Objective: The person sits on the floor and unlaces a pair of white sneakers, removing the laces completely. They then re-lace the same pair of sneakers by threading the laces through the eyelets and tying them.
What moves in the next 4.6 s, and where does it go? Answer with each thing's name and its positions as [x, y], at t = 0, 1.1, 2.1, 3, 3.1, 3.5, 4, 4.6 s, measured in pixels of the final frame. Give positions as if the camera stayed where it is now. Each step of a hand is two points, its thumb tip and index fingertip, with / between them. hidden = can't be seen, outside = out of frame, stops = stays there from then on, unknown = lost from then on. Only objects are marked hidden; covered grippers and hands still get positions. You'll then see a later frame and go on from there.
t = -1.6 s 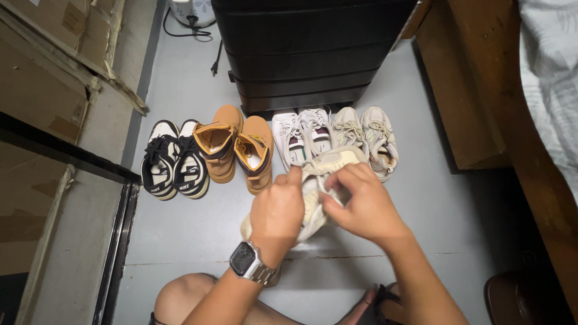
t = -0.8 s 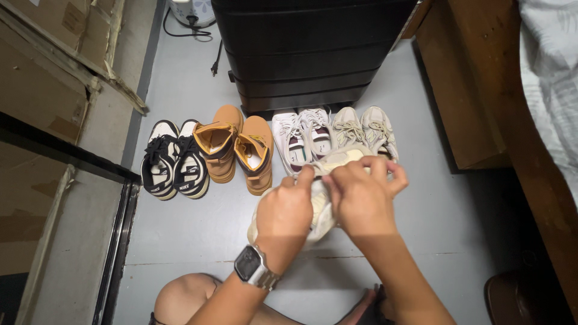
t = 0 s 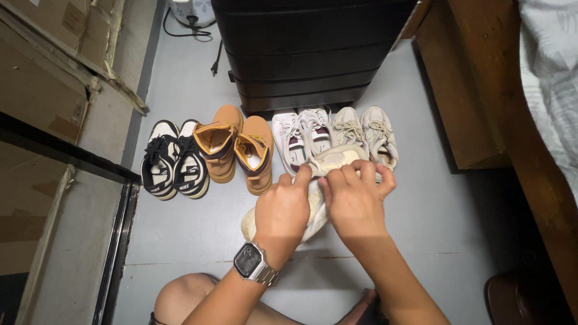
cream sneaker: [314, 194] [305, 185] [301, 198] [306, 191] [313, 190] [328, 212] [318, 217] [317, 221]
white shoelace: [318, 181] [322, 185] [317, 194] [303, 221] [306, 219] [328, 203] [310, 226] [314, 228]
left hand: [301, 188]/[305, 167] [279, 173]/[286, 159] [292, 181]/[300, 171] [304, 210]/[306, 203] [307, 211]/[309, 203] [306, 215]/[313, 210] [310, 221]/[315, 217] [309, 227]/[314, 222]
right hand: [322, 180]/[332, 181] [331, 203]/[336, 201] [314, 187]/[323, 183] [330, 188]/[325, 177] [327, 204]/[318, 200] [369, 160]/[357, 162] [330, 221]/[319, 213] [334, 220]/[323, 206]

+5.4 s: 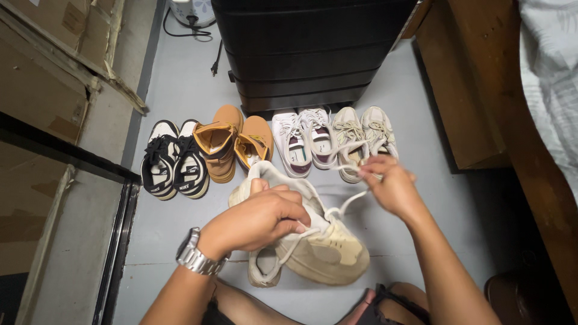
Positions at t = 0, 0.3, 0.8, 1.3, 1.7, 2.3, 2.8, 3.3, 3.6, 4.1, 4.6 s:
cream sneaker: [309, 227] [307, 226] [302, 217] [298, 212] [294, 194] [294, 192] [286, 187] [285, 192] [288, 199] [296, 230] [321, 226]
white shoelace: [348, 200] [309, 226] [317, 202] [311, 206] [333, 194] [371, 182] [349, 194] [385, 185] [397, 176] [302, 189] [306, 187]
left hand: [296, 232]/[300, 231] [297, 226]/[304, 222] [305, 188]/[296, 192] [319, 181]/[305, 189] [315, 172]/[300, 181] [301, 175]/[285, 188] [305, 177]/[288, 191] [297, 183]/[283, 198] [300, 193]/[288, 205] [336, 214]/[334, 213] [322, 223]/[305, 195]
right hand: [362, 172]/[363, 164] [331, 243]/[323, 226] [356, 192]/[349, 199] [325, 203]/[328, 197] [347, 206]/[350, 211] [471, 164]/[456, 181] [392, 188]/[380, 186] [480, 141]/[464, 173] [474, 133]/[466, 150] [338, 207]/[338, 208] [327, 203]/[322, 200]

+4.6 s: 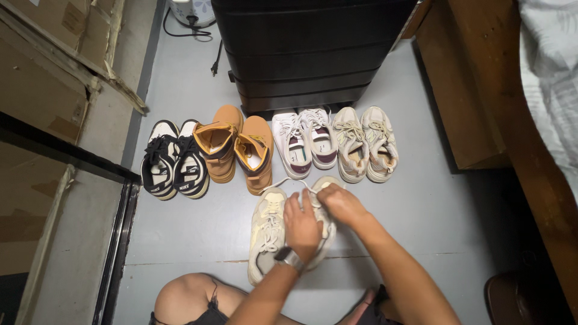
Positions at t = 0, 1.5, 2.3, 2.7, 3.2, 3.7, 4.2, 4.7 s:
cream sneaker: [321, 226] [314, 226] [317, 221] [319, 220] [319, 228] [318, 226] [316, 226] [309, 221]
white shoelace: [305, 187] [305, 190] [326, 190] [409, 161] [344, 158] [307, 185] stops
left hand: [322, 223]/[305, 195] [299, 212]/[300, 207] [306, 216]/[306, 207] [308, 216]/[309, 208] [324, 190]/[325, 192] [317, 216]/[310, 197] [307, 213]/[303, 199] [315, 227]/[310, 207]
right hand: [326, 203]/[321, 200] [321, 193]/[320, 202] [347, 159]/[350, 173] [556, 110]/[511, 141] [356, 138]/[345, 139] [326, 203]/[328, 202] [321, 203]/[326, 200] [322, 200]/[324, 199]

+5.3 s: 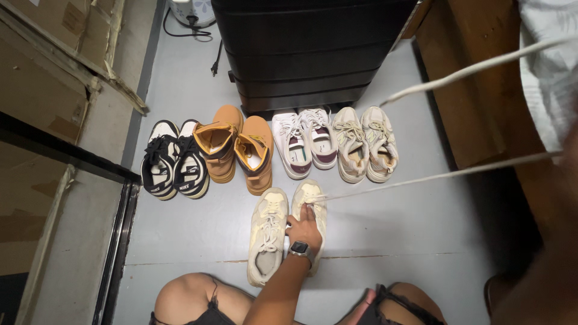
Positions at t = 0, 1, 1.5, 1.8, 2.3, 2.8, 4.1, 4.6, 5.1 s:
cream sneaker: [309, 224] [307, 224] [308, 223] [310, 224] [308, 198] [308, 198] [308, 198] [306, 226] [323, 219]
cream sneaker: [267, 237] [267, 237] [267, 237] [267, 237] [267, 237] [267, 237] [267, 237] [267, 232] [286, 225]
white shoelace: [452, 173] [358, 225] [362, 239] [374, 254] [397, 179] [405, 232] [344, 230] [350, 216] [350, 216]
white shoelace: [270, 232] [270, 232] [270, 232] [270, 232] [270, 232] [270, 232] [270, 232] [270, 232] [290, 222]
left hand: [312, 229]/[306, 206] [310, 229]/[307, 207] [309, 229]/[308, 206] [313, 223]/[309, 210] [341, 219]/[341, 216] [472, 120]/[482, 119] [346, 301]/[339, 293] [274, 269]/[273, 252] [298, 256]/[292, 244]
right hand: [524, 82]/[540, 78] [314, 208]/[320, 205] [376, 245]/[385, 246] [375, 222]/[381, 230] [461, 133]/[450, 121] [443, 197]/[404, 184] [335, 199]/[341, 190] [311, 250]/[320, 215] [325, 236]/[331, 216]

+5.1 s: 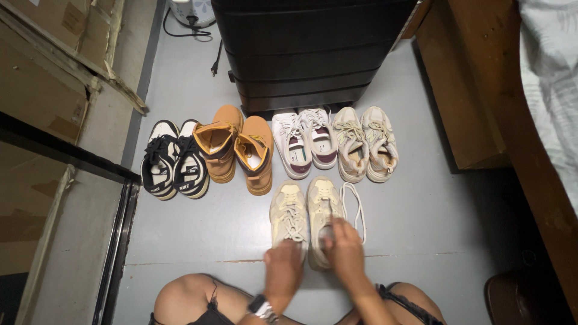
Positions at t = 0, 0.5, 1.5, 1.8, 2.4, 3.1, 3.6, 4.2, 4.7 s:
cream sneaker: [324, 219] [325, 220] [342, 214] stops
white shoelace: [354, 208] [354, 208] [371, 165] [347, 200] [354, 227] stops
white shoelace: [291, 222] [289, 222] [290, 225] [290, 225] [289, 221] [304, 220] [285, 217] stops
left hand: [300, 257]/[293, 244] [276, 239]/[274, 234] [362, 254]/[365, 239] [342, 256]/[344, 248] [286, 232]/[285, 225] [292, 230]/[291, 228] [279, 211]/[276, 215] [279, 233]/[263, 214] [275, 232]/[273, 226]
right hand: [327, 236]/[333, 216] [289, 245]/[286, 233] [377, 176]/[374, 171] [351, 203]/[355, 193] [295, 231]/[295, 219] [356, 183]/[349, 186] [295, 234]/[296, 222] [300, 230]/[305, 219] [288, 229]/[286, 219]

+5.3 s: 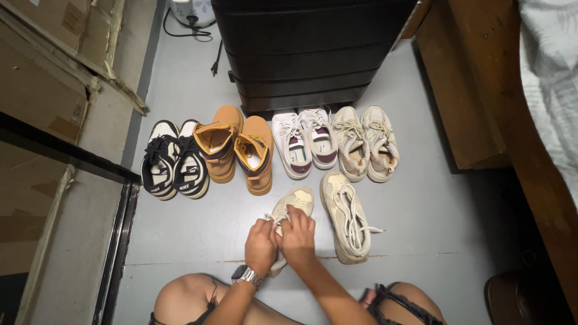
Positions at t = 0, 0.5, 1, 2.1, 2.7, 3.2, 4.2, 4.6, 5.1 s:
cream sneaker: [287, 227] [292, 226] [294, 223] [299, 208] [297, 194] [302, 188] [288, 177] [290, 206] [303, 195]
white shoelace: [280, 218] [291, 217] [294, 212] [302, 206] [294, 194] [310, 194] [296, 166] [291, 194] [302, 186]
left hand: [275, 226]/[274, 222] [276, 221]/[279, 220] [282, 218]/[282, 217] [287, 212]/[286, 211] [266, 187]/[268, 187] [289, 195]/[287, 195] [267, 179]/[266, 175] [284, 200]/[274, 184] [294, 202]/[298, 185]
right hand: [277, 231]/[281, 222] [299, 248]/[296, 243] [289, 233]/[294, 225] [309, 238]/[314, 226] [307, 275]/[308, 267] [300, 225]/[308, 201] [290, 190]/[304, 178] [291, 180]/[299, 189] [303, 156]/[312, 167]

